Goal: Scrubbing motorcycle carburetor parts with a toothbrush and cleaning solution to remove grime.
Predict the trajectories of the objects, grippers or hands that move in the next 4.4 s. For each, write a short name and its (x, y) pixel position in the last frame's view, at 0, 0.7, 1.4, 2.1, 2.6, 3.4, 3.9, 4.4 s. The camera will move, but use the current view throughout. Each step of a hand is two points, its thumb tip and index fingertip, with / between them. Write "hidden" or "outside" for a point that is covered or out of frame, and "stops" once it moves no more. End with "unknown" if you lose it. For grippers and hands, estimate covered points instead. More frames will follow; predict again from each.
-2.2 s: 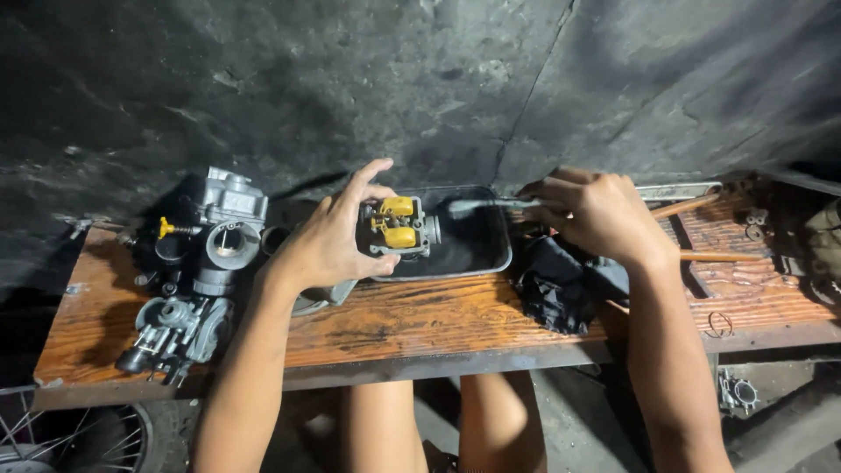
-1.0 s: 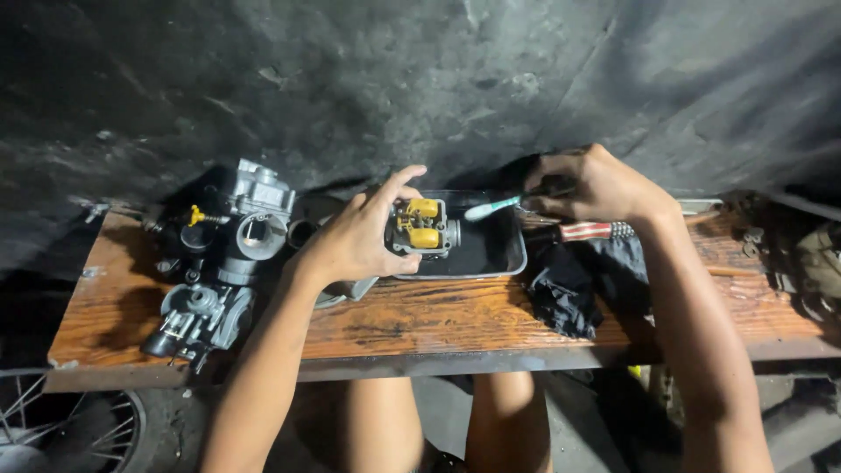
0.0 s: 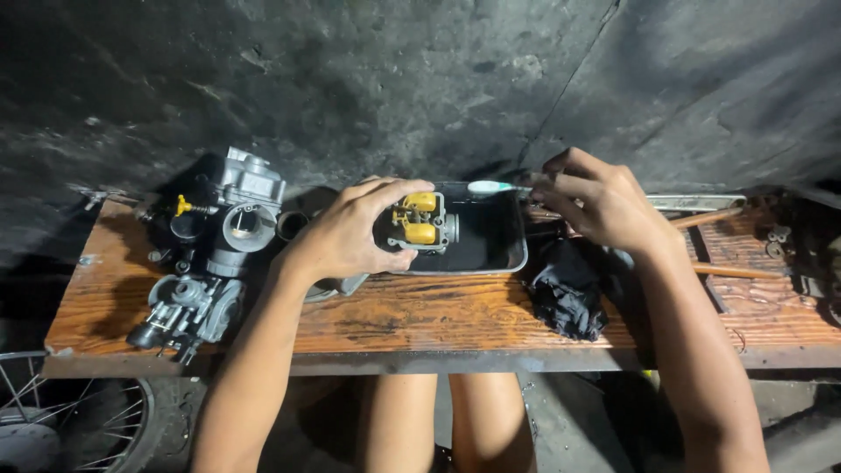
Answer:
white and teal toothbrush: (524, 188) (500, 215) (498, 205) (500, 220) (504, 217) (506, 211) (502, 230) (502, 227)
right hand: (541, 195)/(541, 194) (517, 223)/(499, 216) (522, 215)/(500, 208) (520, 225)/(501, 222) (522, 220)/(505, 218) (526, 217)/(512, 214) (522, 237)/(509, 233) (517, 234)/(512, 226)

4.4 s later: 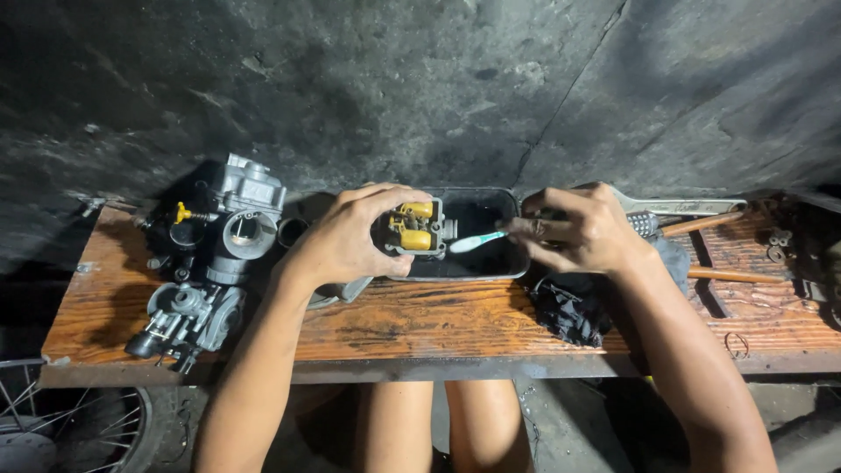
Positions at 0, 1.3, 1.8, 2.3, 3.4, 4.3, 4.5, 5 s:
white and teal toothbrush: (505, 234) (499, 212) (497, 219) (497, 212) (488, 215) (488, 218) (485, 219) (493, 214)
right hand: (519, 241)/(515, 233) (512, 222)/(501, 209) (509, 226)/(499, 215) (510, 223)/(500, 212) (497, 223)/(488, 211) (501, 228)/(490, 213) (496, 229)/(488, 216) (500, 215)/(505, 231)

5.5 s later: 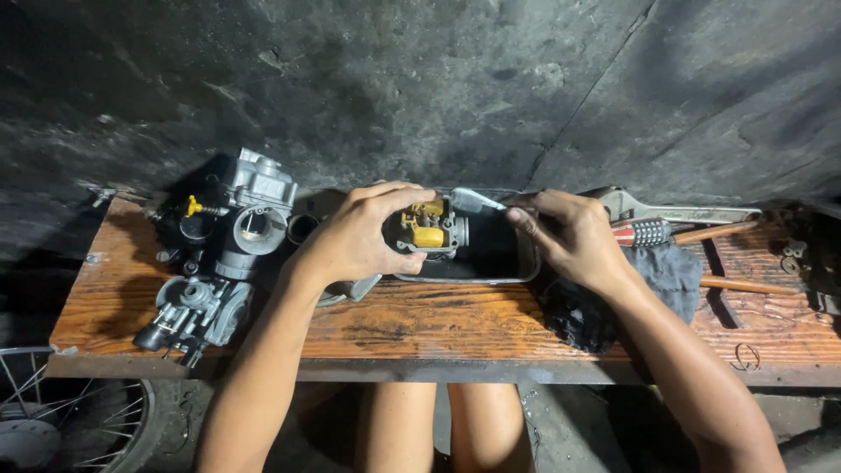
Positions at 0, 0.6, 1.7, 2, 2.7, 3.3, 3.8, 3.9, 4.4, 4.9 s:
white and teal toothbrush: (505, 208) (500, 218) (497, 213) (503, 206) (494, 215) (496, 213) (491, 218) (494, 214) (510, 215) (507, 219)
right hand: (514, 219)/(524, 227) (503, 224)/(505, 216) (505, 222)/(498, 213) (514, 216)/(505, 206) (507, 230)/(495, 216) (511, 229)/(498, 210) (503, 233)/(489, 216) (508, 229)/(497, 211) (520, 223)/(513, 215) (515, 229)/(502, 218)

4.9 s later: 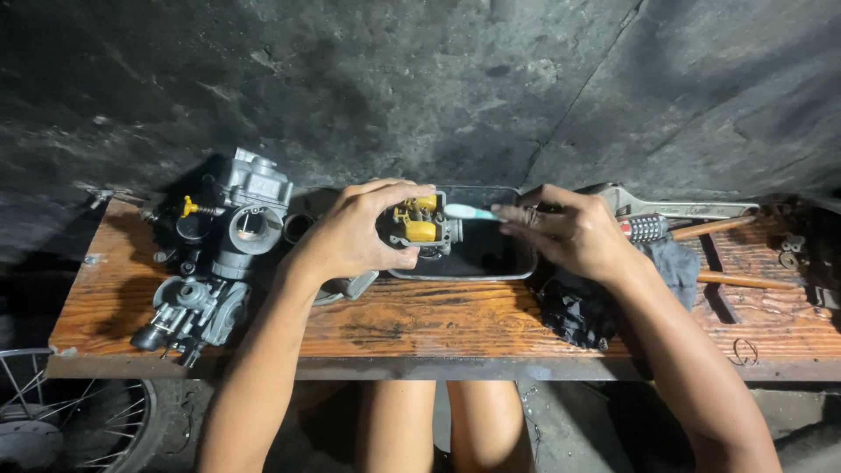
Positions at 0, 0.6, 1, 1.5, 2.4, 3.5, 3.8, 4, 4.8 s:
carburetor body with yellow floats: (420, 221) (421, 224) (419, 221) (418, 217) (423, 215) (429, 217) (434, 224) (434, 229) (435, 231)
white and teal toothbrush: (502, 217) (500, 232) (503, 227) (500, 239) (496, 233) (497, 232) (514, 228) (525, 203) (497, 206)
right hand: (510, 226)/(497, 216) (510, 244)/(492, 233) (509, 237)/(495, 228) (507, 245)/(504, 242) (514, 229)/(504, 229) (506, 237)/(498, 231) (534, 239)/(529, 229) (545, 214)/(537, 202) (519, 219)/(504, 199)

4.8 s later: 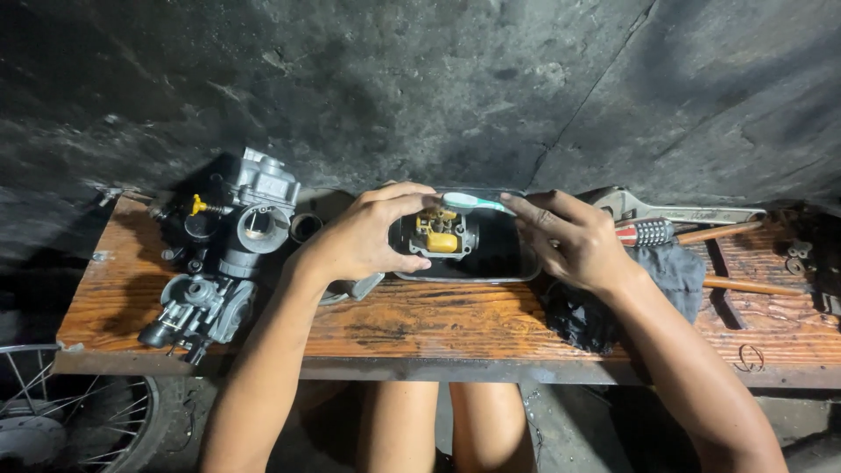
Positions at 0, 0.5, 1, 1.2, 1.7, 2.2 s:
carburetor body with yellow floats: (442, 231) (440, 231) (439, 229) (440, 229) (433, 219) (423, 228)
white and teal toothbrush: (503, 208) (498, 212) (495, 212) (506, 209) (517, 211) (521, 203)
left hand: (425, 267)/(441, 207) (422, 266)/(446, 197) (420, 266)/(446, 196) (421, 266)/(445, 197) (420, 260)/(436, 174) (425, 267)/(434, 199)
right hand: (525, 221)/(511, 200) (518, 225)/(508, 210) (522, 225)/(506, 209) (527, 220)/(513, 200) (535, 221)/(531, 211) (543, 211)/(531, 199)

